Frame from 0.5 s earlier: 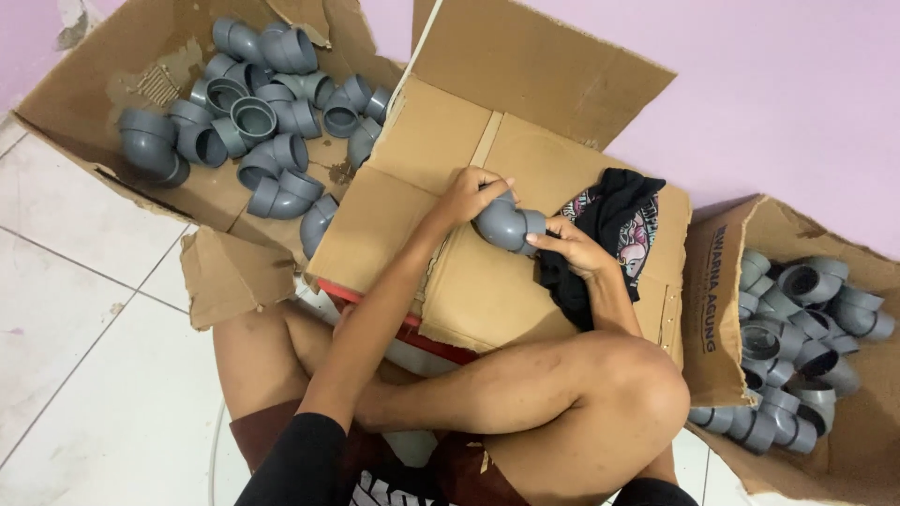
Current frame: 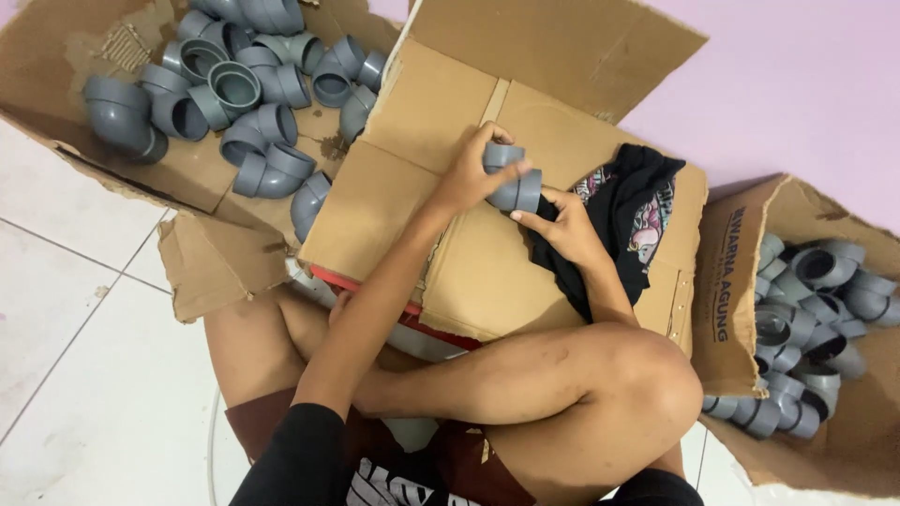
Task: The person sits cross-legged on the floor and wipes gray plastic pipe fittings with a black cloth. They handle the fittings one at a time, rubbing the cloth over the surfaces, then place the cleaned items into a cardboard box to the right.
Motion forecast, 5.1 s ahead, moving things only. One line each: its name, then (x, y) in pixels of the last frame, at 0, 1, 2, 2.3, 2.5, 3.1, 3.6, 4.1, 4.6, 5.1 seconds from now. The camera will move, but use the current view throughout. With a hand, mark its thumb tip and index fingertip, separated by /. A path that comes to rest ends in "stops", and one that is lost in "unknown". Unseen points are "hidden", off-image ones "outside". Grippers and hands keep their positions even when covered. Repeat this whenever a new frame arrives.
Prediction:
gray plastic elbow fitting: (512, 181) (514, 187) (509, 188) (509, 190) (510, 196) (512, 197) (519, 201) (514, 180) (508, 162) (522, 180)
left hand: (528, 168)/(510, 144) (531, 169)/(510, 162) (525, 154)/(511, 169) (523, 152)/(508, 172) (525, 156)/(506, 175) (527, 156)/(503, 182) (521, 164)/(507, 160) (520, 154)/(495, 152) (506, 139)/(468, 146) (516, 157)/(494, 157)
right hand: (512, 220)/(514, 212) (531, 212)/(532, 219) (538, 185)/(541, 199) (549, 178)/(546, 210) (524, 191)/(532, 219) (519, 220)/(520, 217) (545, 184)/(550, 171) (562, 177)/(565, 159) (514, 203)/(519, 186) (502, 227)/(516, 208)

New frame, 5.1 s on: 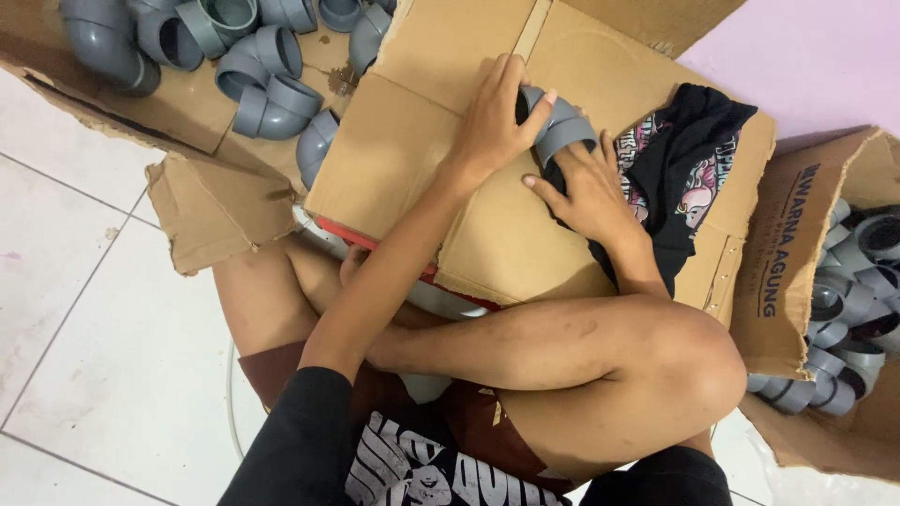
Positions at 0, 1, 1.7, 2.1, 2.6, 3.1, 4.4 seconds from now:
gray plastic elbow fitting: (555, 122) (551, 102) (547, 96) (562, 124) (560, 114) (554, 114) (548, 123)
left hand: (552, 94)/(525, 93) (539, 77)/(505, 78) (540, 80)/(504, 83) (564, 114)/(530, 100) (552, 98)/(524, 99) (576, 130)/(566, 74) (567, 121)/(577, 61)
right hand: (528, 179)/(546, 156) (543, 159)/(559, 129) (533, 171)/(555, 122) (530, 185)/(560, 175) (572, 142)/(590, 149) (593, 131)/(610, 116) (524, 187)/(529, 170)

